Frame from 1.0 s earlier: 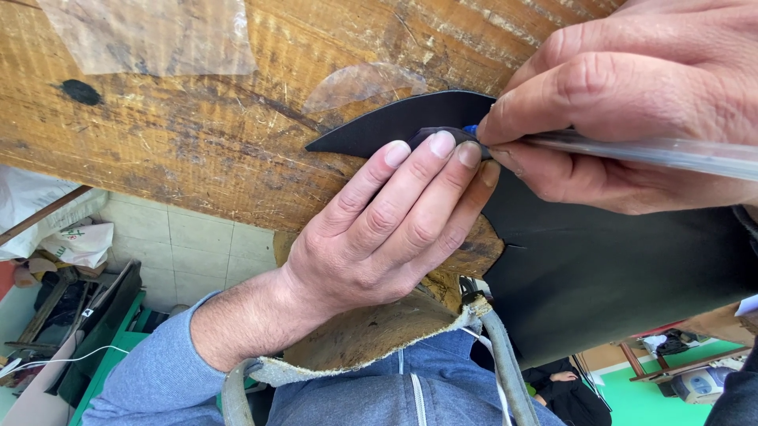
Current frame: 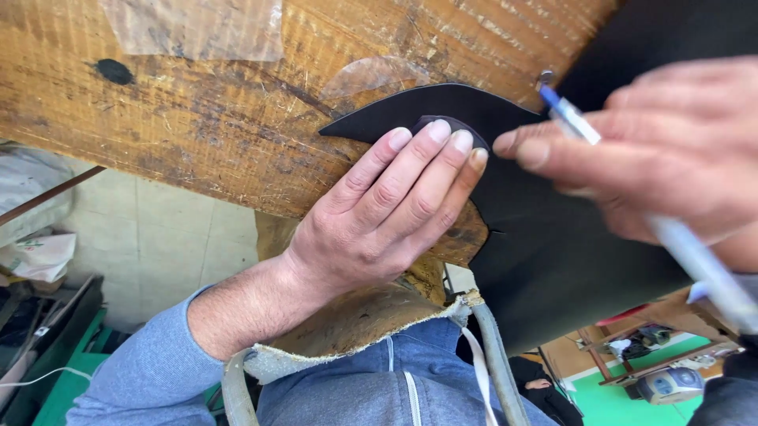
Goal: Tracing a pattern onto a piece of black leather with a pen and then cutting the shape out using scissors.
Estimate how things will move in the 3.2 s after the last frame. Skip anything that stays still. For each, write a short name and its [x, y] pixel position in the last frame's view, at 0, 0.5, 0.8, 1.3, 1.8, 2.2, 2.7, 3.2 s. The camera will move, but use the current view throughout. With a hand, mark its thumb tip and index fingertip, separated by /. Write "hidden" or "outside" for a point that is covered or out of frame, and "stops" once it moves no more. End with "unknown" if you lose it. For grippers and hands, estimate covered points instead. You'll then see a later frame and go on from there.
clear ballpoint pen with blue tip: [651, 213] [559, 224] [566, 224] [573, 223] [574, 223] [576, 222] [578, 220] [715, 147]
right hand: [569, 195]/[525, 156] [520, 183]/[498, 174] [519, 183]/[499, 164] [530, 188]/[501, 162] [532, 192]/[502, 161] [533, 189]/[505, 162] [536, 188]/[503, 161] [614, 155]/[567, 107]

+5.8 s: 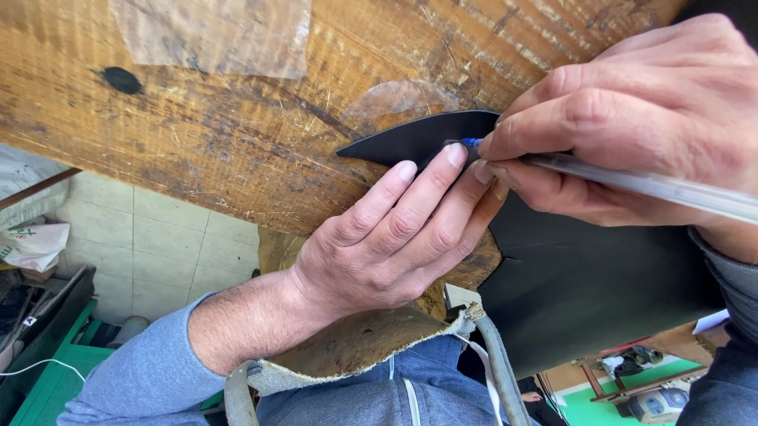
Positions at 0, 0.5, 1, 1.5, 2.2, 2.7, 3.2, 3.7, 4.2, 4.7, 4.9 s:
clear ballpoint pen with blue tip: [622, 179] [647, 188] [624, 184] [606, 182] [602, 179] [633, 130] [702, 255] [561, 267] [520, 280] [503, 269] [500, 268]
left hand: [476, 224]/[505, 176] [475, 231]/[508, 185] [476, 234]/[507, 182] [470, 229]/[504, 181] [472, 233]/[503, 180] [466, 221]/[497, 185] [457, 259]/[500, 202] [464, 257]/[503, 206] [466, 260]/[505, 220] [387, 234]/[412, 190] [277, 263]/[286, 214]
right hand: [495, 177]/[484, 146] [499, 175]/[489, 149] [491, 176]/[483, 146] [491, 180]/[475, 146] [491, 174]/[480, 144] [556, 142]/[538, 116] [633, 138]/[603, 121] [551, 237]/[538, 210] [545, 261]/[522, 232] [526, 255]/[503, 221] [529, 256]/[506, 219]

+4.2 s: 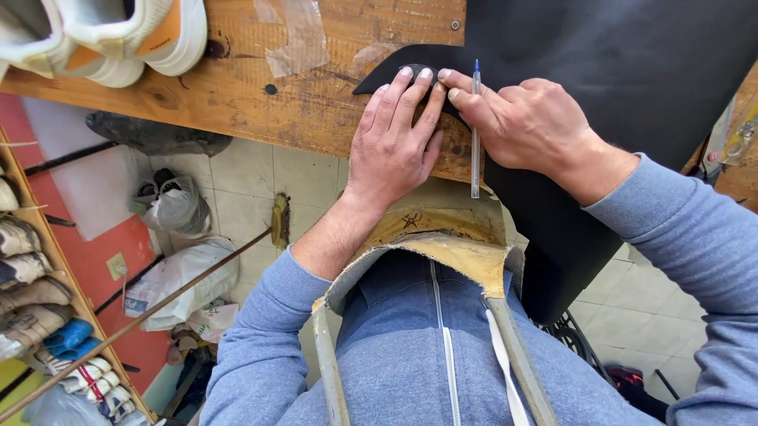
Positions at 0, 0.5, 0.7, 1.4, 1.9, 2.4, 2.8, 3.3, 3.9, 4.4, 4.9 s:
clear ballpoint pen with blue tip: [476, 129] [475, 137] [473, 137] [477, 138] [479, 135] [478, 137] [477, 136] [491, 129] [485, 155] [494, 137] [499, 126]
left hand: [440, 129]/[441, 88] [383, 117]/[383, 83] [327, 120]/[324, 90] [471, 149]/[441, 93] [460, 147]/[434, 96] [453, 140]/[431, 95] [451, 138]/[431, 91] [449, 138]/[430, 89] [449, 141]/[427, 94] [447, 137]/[430, 91] [437, 134]/[424, 85]
right hand: [484, 109]/[458, 94] [482, 119]/[457, 101] [485, 119]/[456, 99] [481, 125]/[447, 95] [479, 123]/[453, 98] [478, 122]/[454, 100] [476, 120]/[455, 101] [476, 112]/[466, 95] [471, 139]/[460, 118] [472, 122]/[465, 101] [463, 109]/[455, 85]

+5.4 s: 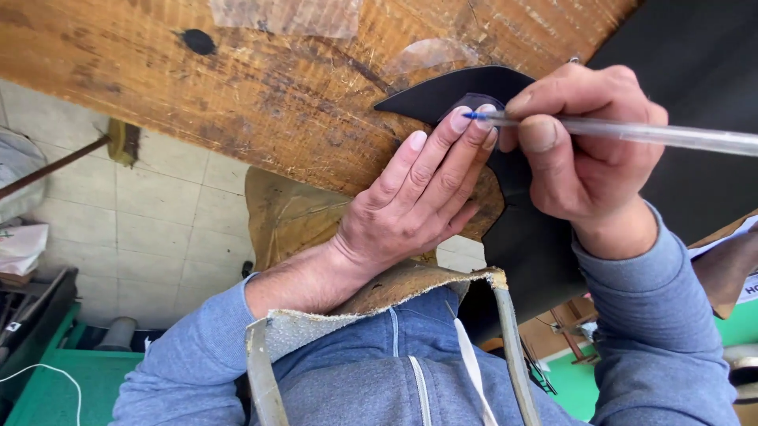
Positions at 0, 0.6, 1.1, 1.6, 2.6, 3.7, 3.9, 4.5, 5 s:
clear ballpoint pen with blue tip: [616, 130] [581, 140] [581, 144] [585, 144] [589, 149] [572, 133] [571, 132] [567, 108] [569, 118]
left hand: [484, 204]/[492, 136] [479, 192]/[488, 129] [477, 192]/[488, 129] [481, 187]/[489, 126] [481, 185]/[492, 123] [474, 183]/[486, 129] stops
right hand: [530, 123]/[518, 106] [510, 120]/[506, 111] [509, 121]/[506, 113] [510, 120]/[509, 110] [520, 119]/[520, 109] [529, 121]/[517, 112] [528, 116]/[521, 109] [522, 102]/[526, 100] [508, 111]/[516, 114]

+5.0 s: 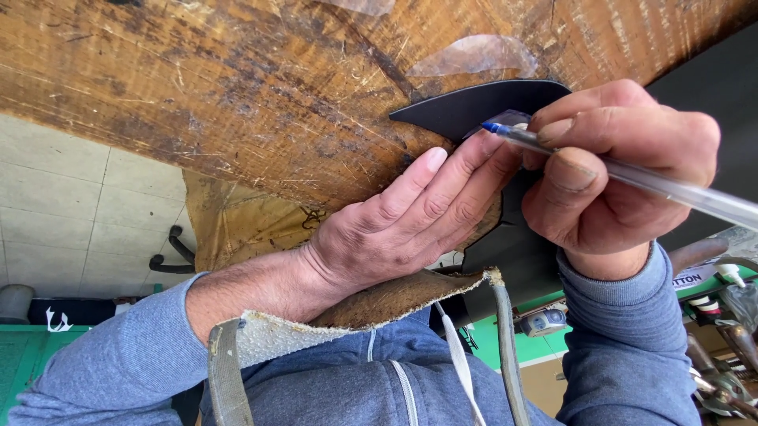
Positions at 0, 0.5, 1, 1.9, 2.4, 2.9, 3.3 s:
clear ballpoint pen with blue tip: [628, 173] [616, 181] [607, 184] [600, 195] [617, 185] [636, 171] [623, 192]
right hand: [564, 158]/[548, 144] [553, 163]/[542, 138] [545, 168]/[532, 145] [537, 177]/[522, 149] [556, 163]/[543, 139] [598, 149]/[580, 132] [560, 164]/[544, 143]

